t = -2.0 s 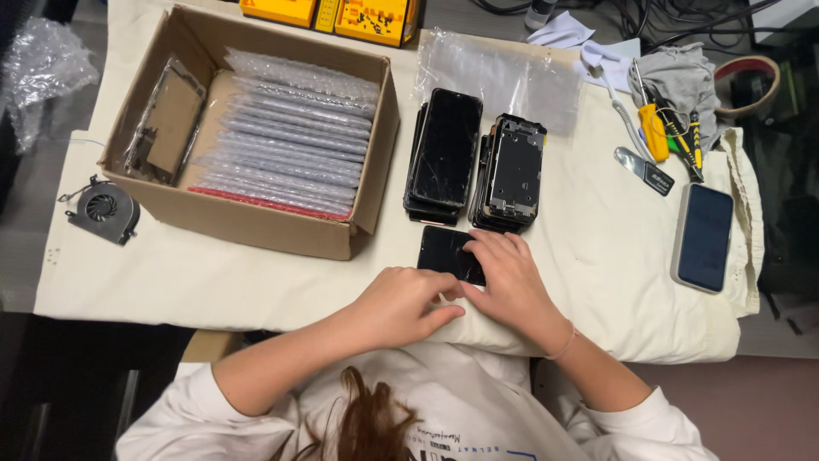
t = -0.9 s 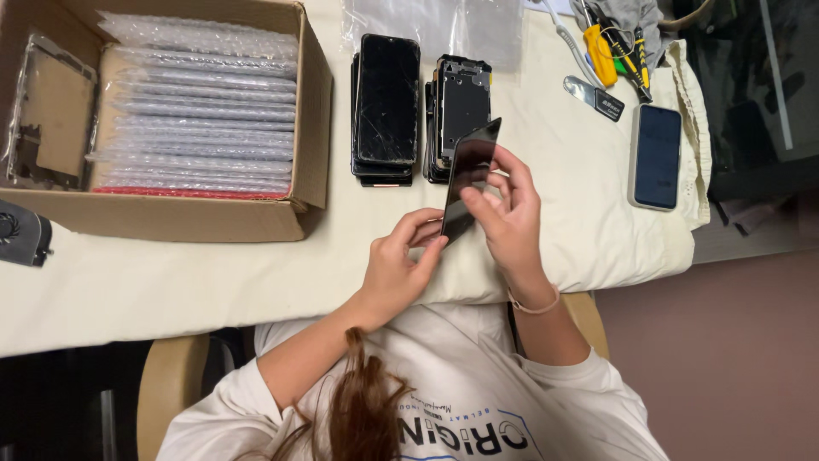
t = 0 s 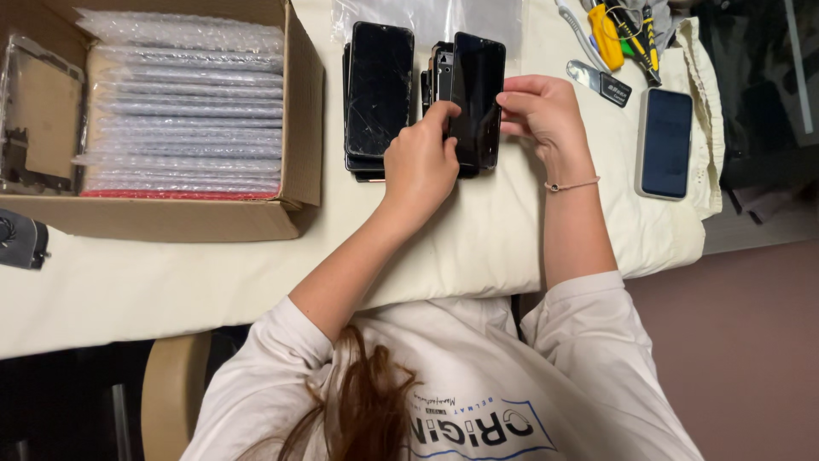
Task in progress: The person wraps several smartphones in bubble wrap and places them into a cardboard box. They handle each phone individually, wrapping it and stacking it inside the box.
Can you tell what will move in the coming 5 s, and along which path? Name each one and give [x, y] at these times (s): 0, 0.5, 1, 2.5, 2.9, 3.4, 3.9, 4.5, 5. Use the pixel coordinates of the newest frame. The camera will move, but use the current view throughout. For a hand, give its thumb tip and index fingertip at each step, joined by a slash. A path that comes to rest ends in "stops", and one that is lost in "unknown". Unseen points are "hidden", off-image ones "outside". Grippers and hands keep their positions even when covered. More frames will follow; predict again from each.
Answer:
cracked white phone screen: [41, 118] [41, 118] [41, 118] [119, 77] [404, 136] [458, 149] [401, 162] [403, 173] [391, 166]
clear plastic sleeve: [41, 118] [41, 118] [41, 118] [132, 78] [404, 124] [466, 141] [430, 153] [442, 165] [428, 163]
left hand: [448, 142]/[455, 115] [428, 150]/[440, 108] [428, 150]/[444, 114] outside/[37, 88] [340, 174]/[349, 154] [400, 177]/[407, 171] [340, 169]/[342, 168] [346, 176]/[349, 173] [338, 177]/[344, 181]
right hand: [499, 98]/[501, 88] [487, 93]/[490, 85] [488, 83]/[491, 88] [370, 185]/[361, 147] [412, 190]/[408, 173] [440, 164]/[449, 142] [584, 149]/[593, 153] [557, 159]/[568, 160] [552, 164]/[589, 160]

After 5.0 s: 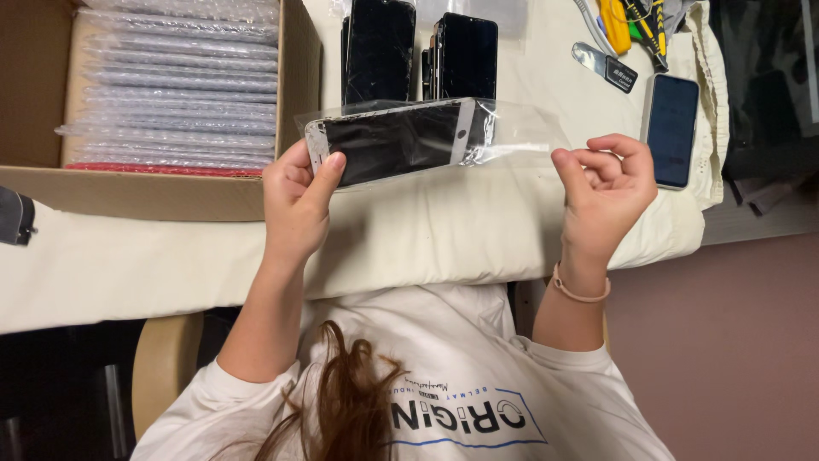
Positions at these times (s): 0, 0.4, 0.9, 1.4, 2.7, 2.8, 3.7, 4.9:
cracked white phone screen: [390, 143] [402, 156] [395, 152] [386, 155] [413, 166] [422, 161] [477, 188] [419, 201]
clear plastic sleeve: [429, 141] [438, 150] [433, 150] [427, 144] [429, 166] [426, 163] [188, 176] [404, 162]
left hand: [336, 154]/[342, 157] [339, 162]/[341, 164] [338, 159]/[342, 162] [329, 161]/[335, 156] [331, 171]/[342, 158] [320, 169]/[334, 158] [94, 204]/[82, 164] [354, 118]/[399, 56]
right hand: [556, 146]/[595, 141] [567, 158]/[593, 149] [569, 153]/[569, 151] [555, 130]/[564, 122] [534, 204]/[493, 167] [544, 202]/[506, 168] [571, 222]/[533, 193] [476, 204]/[424, 182]

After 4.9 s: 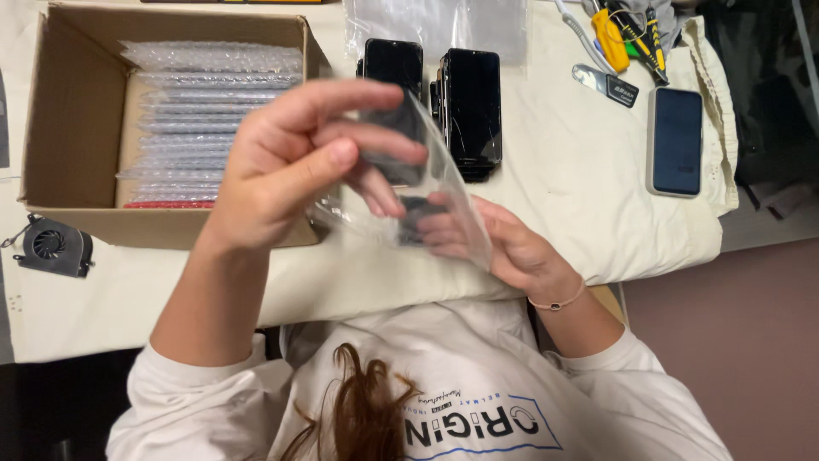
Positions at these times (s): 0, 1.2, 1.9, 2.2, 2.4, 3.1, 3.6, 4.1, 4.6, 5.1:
cracked white phone screen: [429, 220] [439, 223] [439, 223] [443, 221] [444, 216] [515, 157] [481, 95] [470, 101] [460, 99] [460, 99]
clear plastic sleeve: [403, 186] [440, 11] [431, 18] stops
red bubble wrap pouch: [173, 204] [173, 204] [173, 204] [173, 204] [173, 204] [173, 204] [173, 204] [173, 204] [173, 204] [225, 200]
left hand: [358, 151]/[395, 96] outside [417, 125]/[425, 108] [422, 220]/[398, 189] [437, 223]/[395, 185] [474, 216]/[479, 212] [450, 142]/[454, 131] [448, 148]/[440, 147] [304, 170]/[304, 146] [203, 184]/[200, 161]
right hand: [479, 219]/[430, 202] outside/[517, 8] [513, 188]/[516, 192] [507, 208]/[502, 210] [501, 216]/[499, 199] [541, 96]/[536, 99] [493, 84]/[497, 68] [479, 90]/[493, 74] [454, 118]/[448, 120] [258, 176]/[254, 188]

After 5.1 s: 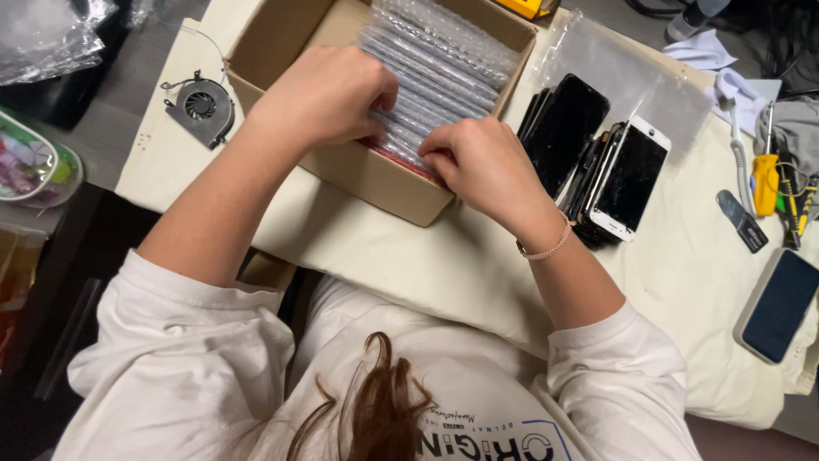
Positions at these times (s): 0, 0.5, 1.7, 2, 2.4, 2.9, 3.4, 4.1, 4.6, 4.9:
red bubble wrap pouch: [399, 160] [385, 149] [378, 59] [503, 99] [628, 248] [623, 272] [569, 267] [537, 261] [528, 257] [593, 227]
dark blue Samsung phone: hidden hidden [369, 61] [487, 99] [572, 239] [563, 254] [536, 253] [572, 270] [588, 269] [540, 265]
left hand: [372, 132]/[380, 111] [383, 91]/[391, 69] [303, 14]/[309, 8] [417, 65]/[414, 30] [515, 200]/[595, 244] [530, 292]/[581, 218] [506, 276]/[570, 223] [479, 289]/[531, 218] [473, 293]/[516, 208] [522, 254]/[575, 176]
right hand: [439, 154]/[423, 161] [421, 166]/[432, 175] [449, 100]/[458, 85] [592, 117]/[601, 110] [698, 209]/[725, 210] [658, 289]/[655, 285] [580, 290]/[583, 269] [627, 280]/[615, 276] [641, 290]/[632, 287] [583, 274]/[588, 284]

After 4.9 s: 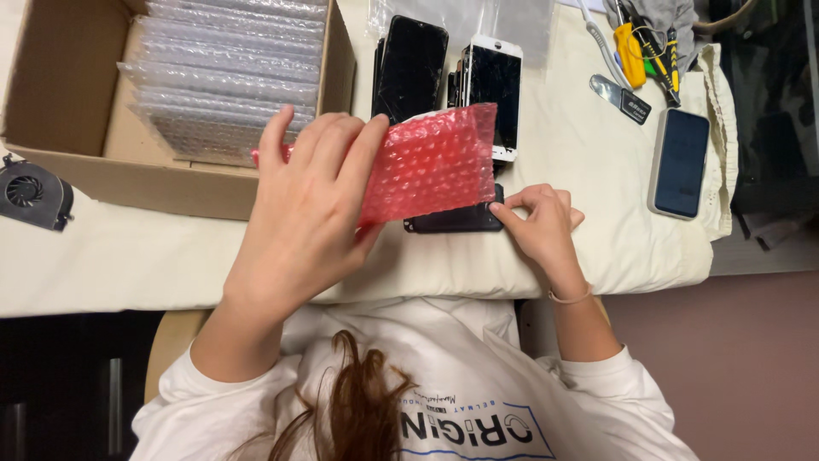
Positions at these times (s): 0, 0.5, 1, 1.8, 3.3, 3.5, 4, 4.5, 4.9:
red bubble wrap pouch: [390, 169] [443, 170] outside [463, 16] stops
dark blue Samsung phone: [453, 213] [453, 212] [453, 212] [449, 204] [435, 81] [424, 72] [409, 70] [410, 81] [410, 78]
left hand: [382, 215]/[380, 121] [411, 194]/[440, 125] [415, 144]/[419, 141] [421, 215]/[406, 190] [409, 117]/[410, 108] [401, 98]/[400, 115] [382, 89]/[375, 78] [383, 93]/[377, 95] [373, 153]/[385, 131]
right hand: [493, 206]/[502, 213] [508, 188]/[506, 167] [563, 13]/outside [553, 26]/[567, 23] [478, 71]/[475, 71] [454, 69]/[454, 73] [434, 63]/[436, 60] [439, 75]/[436, 77] [413, 88]/[391, 63]

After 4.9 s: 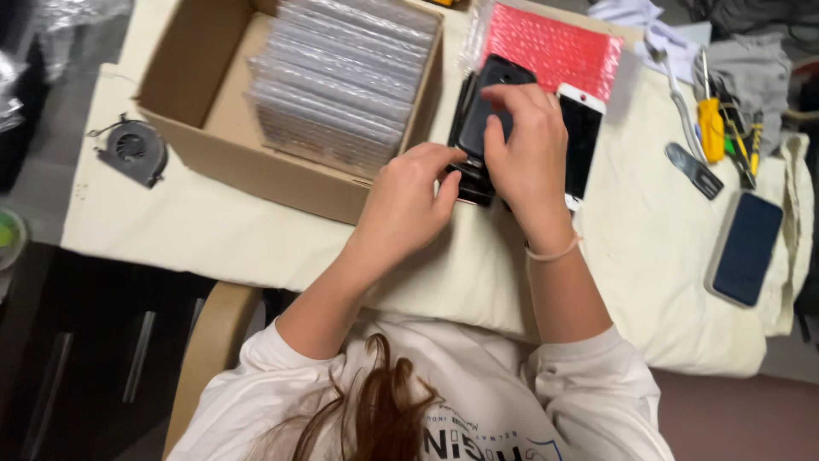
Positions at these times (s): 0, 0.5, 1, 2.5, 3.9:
clear bubble wrap pouch: [320, 138] [319, 143] [312, 134] [503, 223] [438, 211]
black phone screen: hidden hidden hidden [506, 228] [533, 233]
left hand: [451, 176]/[466, 157] [287, 130]/[292, 114] [290, 129]/[283, 107] [492, 258]/[549, 179] [400, 257]/[474, 173]
right hand: [500, 121]/[484, 95] [368, 127]/[368, 135] [348, 143]/[362, 154] [573, 250]/[571, 237] [591, 233]/[578, 232]

